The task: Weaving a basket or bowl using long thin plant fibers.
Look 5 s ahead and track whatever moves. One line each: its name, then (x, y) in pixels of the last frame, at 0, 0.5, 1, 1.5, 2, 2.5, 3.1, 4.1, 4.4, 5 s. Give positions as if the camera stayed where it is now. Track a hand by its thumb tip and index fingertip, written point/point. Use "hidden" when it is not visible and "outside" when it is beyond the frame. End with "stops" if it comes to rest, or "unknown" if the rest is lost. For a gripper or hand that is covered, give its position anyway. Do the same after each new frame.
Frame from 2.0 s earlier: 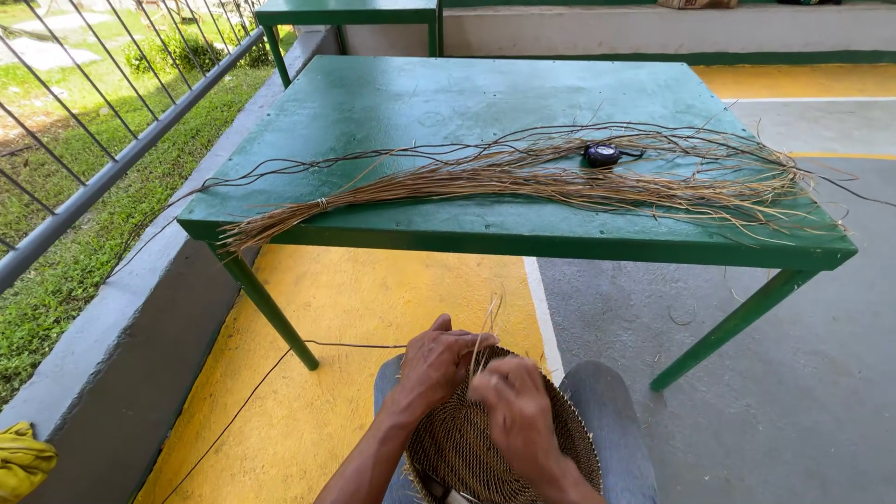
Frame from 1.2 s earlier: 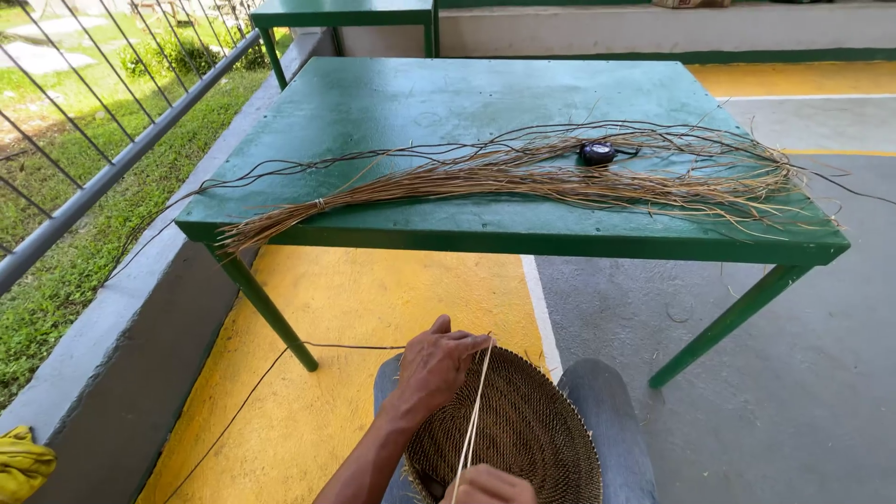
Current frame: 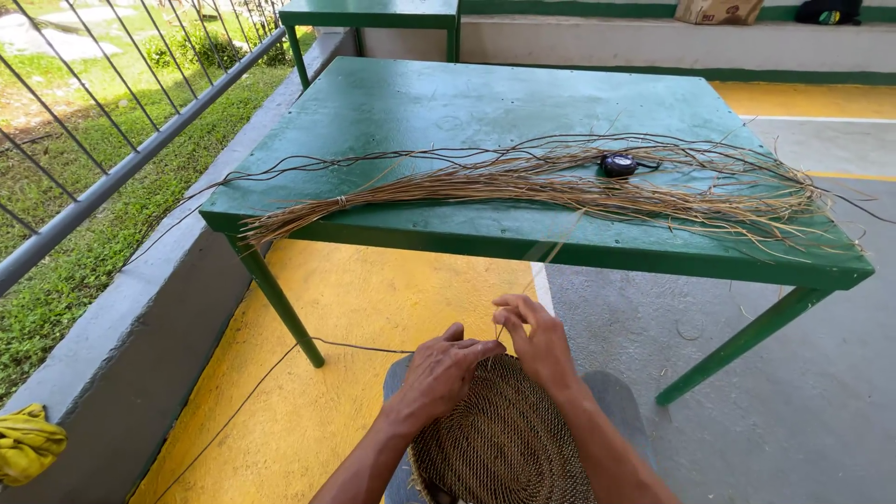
thin pale weaving strand: (526, 288) (475, 303) (476, 414) (499, 372) (506, 363) (503, 344) (494, 325) (481, 380) (502, 390) (477, 375)
left hand: (474, 359)/(500, 350) (476, 355)/(494, 342) (472, 351)/(491, 340) (475, 355)/(484, 336) (474, 350)/(474, 337) (477, 354)/(481, 352) stops
right hand: (501, 317)/(500, 313) (485, 362)/(489, 352) (442, 433)/(447, 413) (489, 321)/(487, 322) (489, 331)/(489, 330) (497, 337)/(496, 332) (493, 346)/(496, 344) (472, 418)/(461, 413) (469, 405)/(462, 389) (473, 405)/(465, 394)

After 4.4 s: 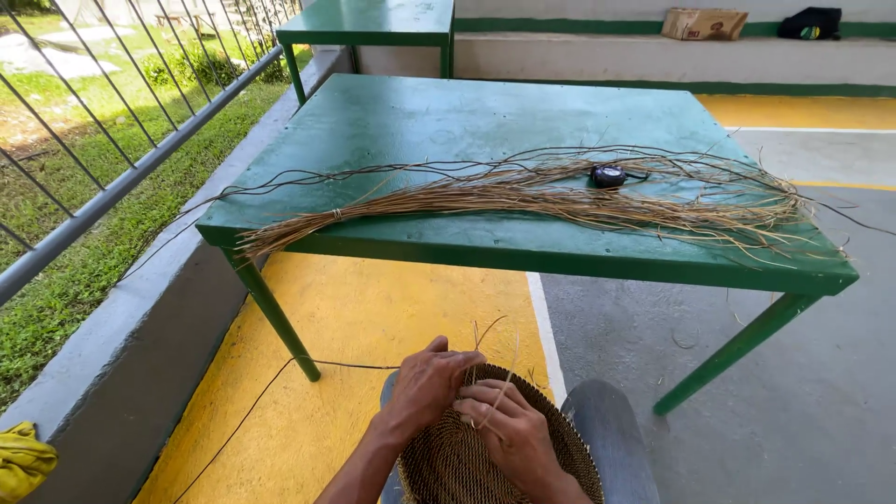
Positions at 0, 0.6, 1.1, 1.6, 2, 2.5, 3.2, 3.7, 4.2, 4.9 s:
thin pale weaving strand: (497, 399) (473, 385) (430, 411) (516, 298) (523, 287) (471, 316) (434, 391) (497, 367) (497, 366) (483, 368)
left hand: (469, 372)/(478, 358) (467, 369)/(478, 360) (465, 368)/(469, 349) (465, 367)/(462, 367) (463, 367)/(481, 358) (464, 370)/(482, 355) (459, 377)/(475, 366) (457, 372)/(468, 335) (457, 372)/(468, 338) (467, 366)/(466, 353)
right hand: (465, 415)/(458, 399) (469, 415)/(461, 404) (455, 450)/(460, 442) (477, 373)/(476, 367) (477, 343)/(479, 339) (480, 379)/(479, 369) (463, 334)/(460, 325) (477, 341)/(478, 341) (477, 347)/(475, 348) (477, 346)/(481, 356)

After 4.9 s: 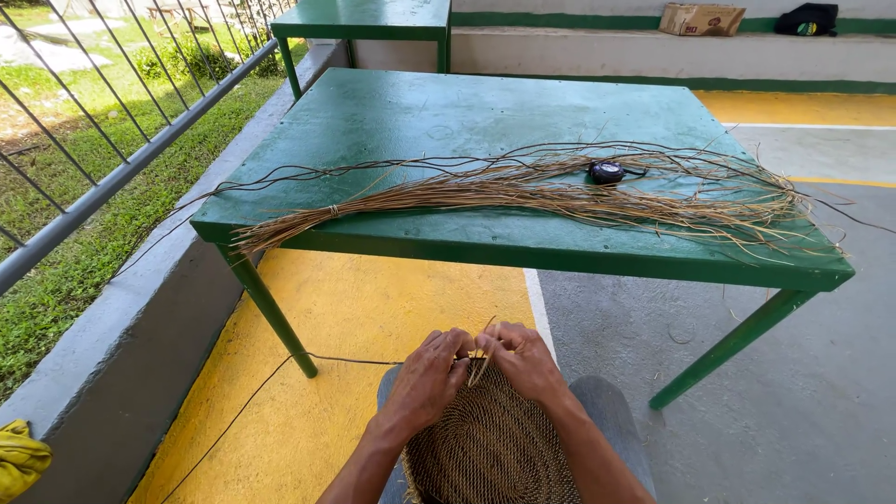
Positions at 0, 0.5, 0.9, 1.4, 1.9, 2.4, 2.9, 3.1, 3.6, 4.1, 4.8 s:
woven brown basket: (490, 438) (502, 440) (514, 442) (517, 443) (517, 439) (519, 439) (511, 443) (509, 444) (512, 437) (513, 437) (508, 445)
thin pale weaving strand: (482, 365) (492, 362) (527, 382) (547, 384) (552, 381) (556, 373) (524, 374) (512, 368) (526, 371) (541, 358) (523, 326)
left hand: (466, 363)/(465, 350) (481, 363)/(481, 352) (486, 379)/(472, 358) (475, 384)/(458, 384) (482, 392)/(463, 394) (481, 389)/(466, 391) (492, 368)/(491, 359) (486, 364)/(486, 359) (498, 354)/(503, 346) (492, 360)/(507, 343) (486, 360)/(513, 346)
right hand: (476, 343)/(479, 354) (529, 365)/(527, 352) (520, 376)/(532, 375) (518, 379)/(538, 372) (510, 376)/(540, 368) (516, 379)/(541, 366) (528, 376)/(532, 354) (524, 373)/(526, 360) (533, 368)/(536, 363) (531, 338)/(533, 341) (512, 370)/(517, 357)

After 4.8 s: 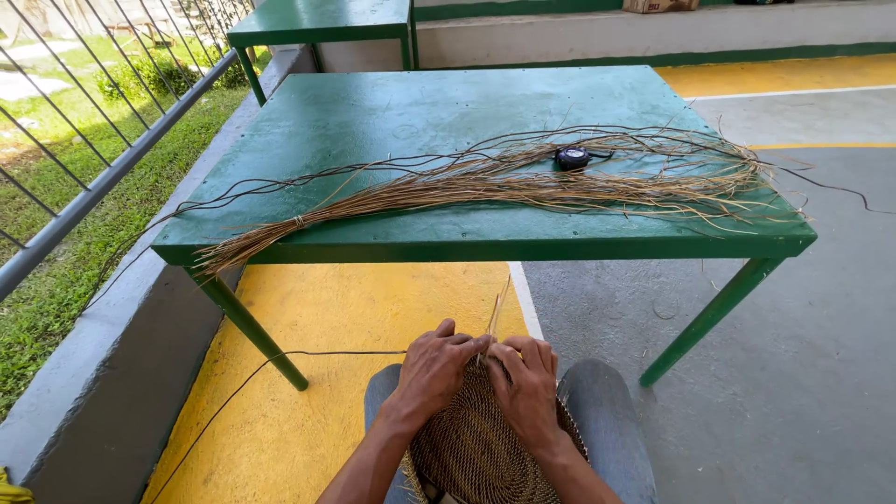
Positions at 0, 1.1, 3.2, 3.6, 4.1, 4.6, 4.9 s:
thin pale weaving strand: (494, 316) (475, 379) (453, 416) (460, 361) (500, 364) (499, 365) (489, 364)
left hand: (463, 354)/(488, 337) (458, 355)/(475, 340) (453, 350)/(471, 333) (451, 365)/(468, 343) (454, 350)/(459, 338) stops
right hand: (487, 361)/(491, 348) (474, 410)/(469, 391) (427, 476)/(417, 461) (459, 317)/(456, 312) (475, 318)/(476, 315) (471, 328)/(472, 326) (467, 335)/(468, 338)

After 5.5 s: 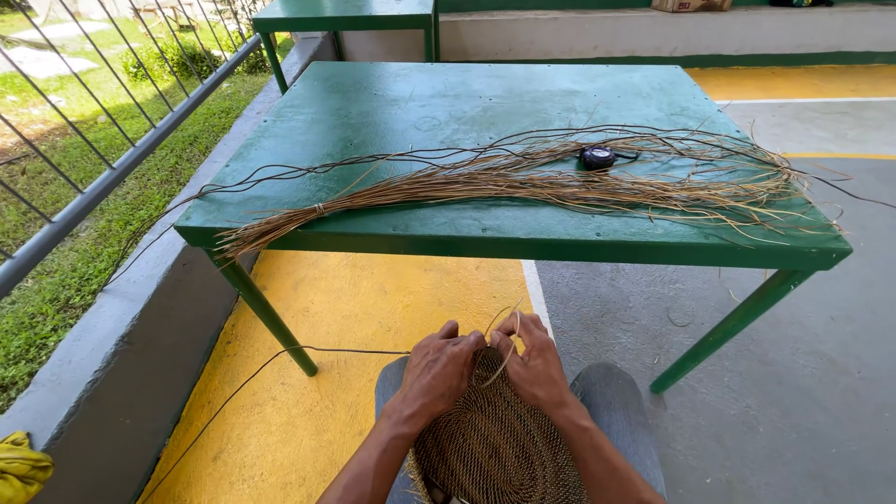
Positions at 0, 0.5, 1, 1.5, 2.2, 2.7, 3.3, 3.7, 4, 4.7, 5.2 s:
thin pale weaving strand: (507, 357) (489, 372) (500, 368) (482, 385) (562, 411) (605, 477) (596, 376) (501, 345) (557, 281) (481, 285) (477, 402)
left hand: (473, 354)/(475, 348) (471, 355)/(493, 341) (474, 367)/(491, 344) (470, 352)/(486, 341) (489, 353)/(508, 327) (486, 371)/(467, 354) (482, 350)/(483, 347) (483, 348)/(486, 344) (478, 353)/(501, 336) (472, 358)/(499, 335) (479, 355)/(480, 355)
right hand: (492, 335)/(497, 337) (501, 361)/(500, 353) (472, 423)/(465, 399) (468, 425)/(457, 423) (531, 358)/(530, 345) (526, 367)/(533, 360) (521, 359)/(523, 345) (505, 359)/(510, 346) (506, 330)/(509, 332) (494, 364)/(491, 361) (457, 341)/(453, 329)

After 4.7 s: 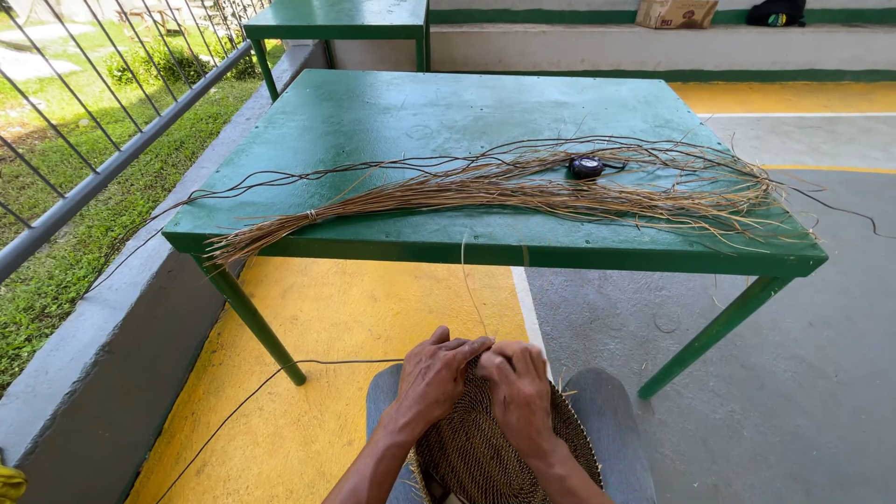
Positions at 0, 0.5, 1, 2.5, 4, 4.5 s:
thin pale weaving strand: (470, 291) (468, 407) (486, 350) (485, 338) (477, 340) (456, 387)
left hand: (462, 364)/(488, 340) (469, 361)/(470, 360) (460, 357)/(475, 332) (465, 356)/(473, 348) stops
right hand: (484, 369)/(481, 366) (447, 347)/(443, 335) (483, 329)/(482, 330) (518, 346)/(525, 331) (459, 407)/(454, 391) (439, 465)/(437, 456)

